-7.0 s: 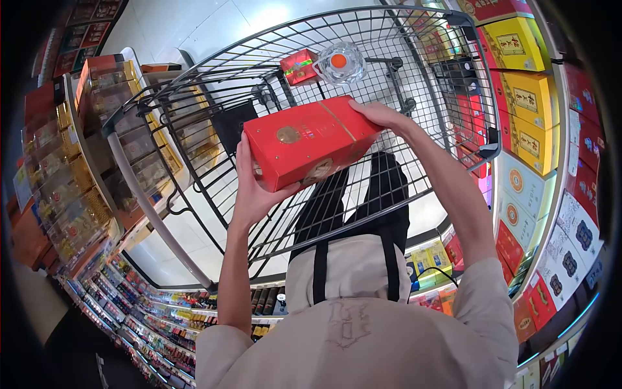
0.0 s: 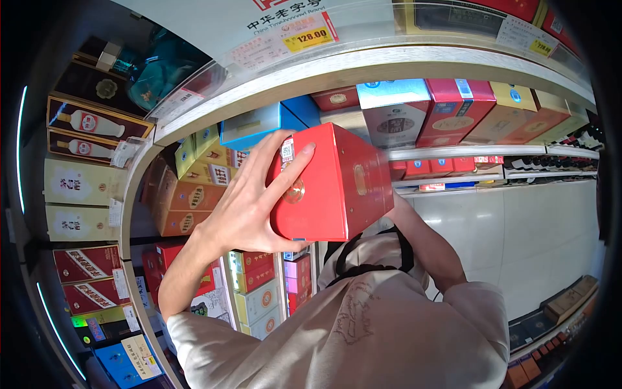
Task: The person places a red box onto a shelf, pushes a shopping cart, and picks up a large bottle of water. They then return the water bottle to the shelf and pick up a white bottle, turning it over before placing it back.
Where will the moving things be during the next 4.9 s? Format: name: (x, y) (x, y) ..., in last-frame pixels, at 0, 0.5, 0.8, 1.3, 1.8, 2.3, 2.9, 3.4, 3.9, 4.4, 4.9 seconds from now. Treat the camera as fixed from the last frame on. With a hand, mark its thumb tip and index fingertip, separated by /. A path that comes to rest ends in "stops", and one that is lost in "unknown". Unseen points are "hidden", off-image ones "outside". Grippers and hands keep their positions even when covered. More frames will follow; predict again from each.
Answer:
large red liquor box with oval gold label: (332, 182) (338, 190) (335, 189) (323, 192) (329, 221) (351, 247) (354, 254) (359, 257) (362, 256) (356, 252) (351, 217)
left hand: (299, 238)/(315, 147) (302, 239)/(337, 158) (296, 236)/(332, 160) (287, 240)/(317, 159) (293, 275)/(336, 240) (314, 286)/(352, 288) (311, 296)/(347, 312) (336, 301)/(360, 307) (334, 272)/(316, 228) (312, 250)/(282, 217) (307, 222)/(282, 167)

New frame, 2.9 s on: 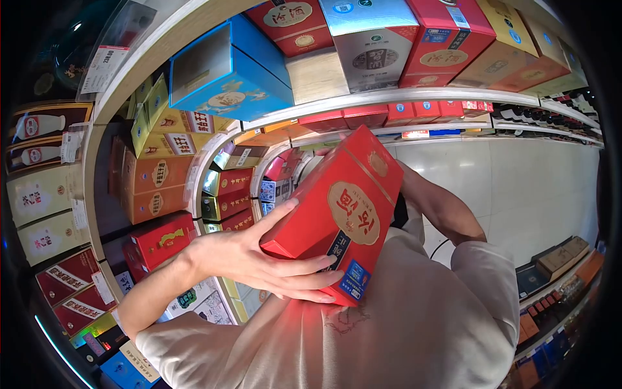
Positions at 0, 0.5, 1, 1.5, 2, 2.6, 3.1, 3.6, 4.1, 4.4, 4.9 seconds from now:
large red liquor box with oval gold label: (338, 214) (345, 217) (350, 217) (342, 213) (331, 169) (311, 142) (297, 130) (303, 152) (307, 150) (290, 145) (299, 101)
left hand: (293, 273)/(338, 292) (323, 276)/(354, 283) (315, 245)/(283, 189) (285, 216)/(243, 180) (274, 181)/(238, 118) (280, 189)/(258, 79) (278, 201)/(262, 66) (313, 230)/(321, 124) (312, 222)/(340, 183) (283, 197)/(302, 133) (274, 159)/(294, 38)
right hand: (347, 137)/(325, 156) (358, 137)/(329, 151) (378, 138)/(345, 145) (400, 162)/(370, 145) (383, 153)/(354, 148) (382, 147)/(350, 145) (344, 108)/(316, 108) (345, 99)/(312, 105) (327, 100)/(296, 110) (331, 102)/(299, 112) (352, 110)/(316, 115)

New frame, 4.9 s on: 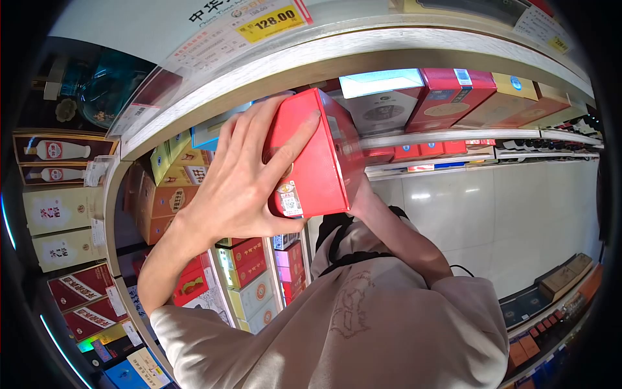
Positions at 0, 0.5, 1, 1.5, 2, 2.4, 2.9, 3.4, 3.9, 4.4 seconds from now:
large red liquor box with oval gold label: (313, 154) (307, 128) (310, 107) (312, 105) (318, 107) (319, 106) (318, 107) (320, 107) (310, 102) (310, 102)
left hand: (293, 216)/(314, 118) (288, 178)/(314, 87) (294, 151)/(311, 78) (293, 117)/(299, 60) (325, 120)/(310, 62) (327, 110)/(309, 60) (322, 113)/(314, 58) (337, 120)/(318, 63) (365, 107)/(338, 53) (364, 105)/(336, 53)
right hand: (360, 157)/(328, 161) (360, 153)/(330, 154) (352, 135)/(324, 138) (352, 135)/(334, 135) (359, 145)/(343, 143) (357, 155)/(339, 155) (374, 140)/(367, 135) (377, 153)/(377, 133) (440, 132)/(467, 120) (426, 125)/(466, 117)

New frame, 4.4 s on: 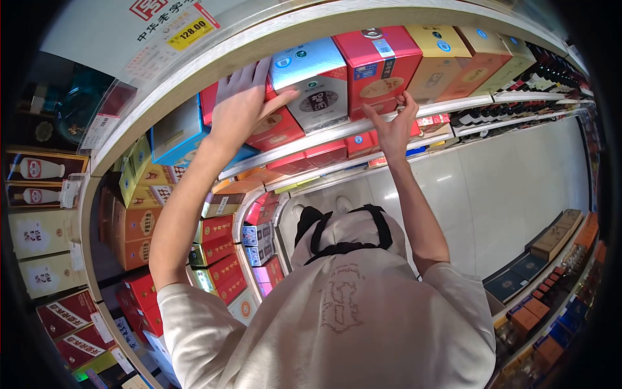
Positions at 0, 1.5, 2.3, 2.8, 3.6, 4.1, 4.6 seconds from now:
left hand: (294, 95)/(264, 55) (339, 122)/(338, 81) (353, 243)/(360, 235) (330, 293)/(344, 291) (376, 373)/(381, 373) outside outside
right hand: (365, 107)/(403, 92) (344, 92)/(353, 52) (356, 214)/(352, 209) (352, 270)/(347, 264) (394, 382)/(397, 380) (382, 378)/(381, 379) (381, 385)/(380, 376)

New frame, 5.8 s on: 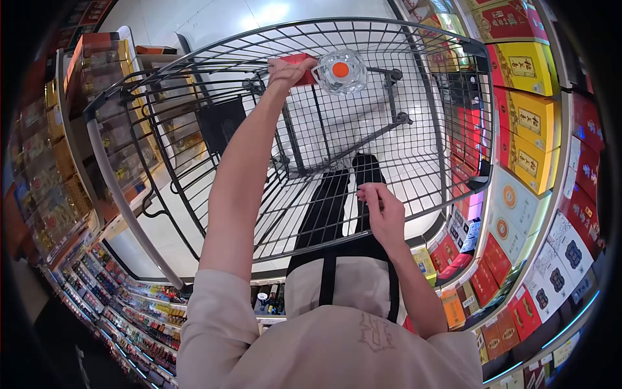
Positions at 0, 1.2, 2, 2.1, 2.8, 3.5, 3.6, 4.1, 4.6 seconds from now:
small red box with gold label and green ribbon: (298, 70) (308, 133) (298, 144) (296, 151) (301, 268) (324, 283) (336, 295) (343, 333) (332, 358)
left hand: (318, 64)/(273, 63) (311, 137)/(285, 119) (300, 152)/(273, 132) (294, 167)/(267, 139) (302, 327)/(265, 292) (331, 340)/(240, 297) (330, 345)/(258, 317) (360, 379)/(289, 372) outside/(302, 384)
right hand: (368, 189)/(363, 187) (329, 114)/(332, 126) (323, 122)/(319, 128) (323, 124)/(318, 129) (324, 201)/(290, 211) (389, 248)/(353, 200) (401, 254)/(360, 209) (354, 275)/(321, 287) (319, 327)/(321, 329)

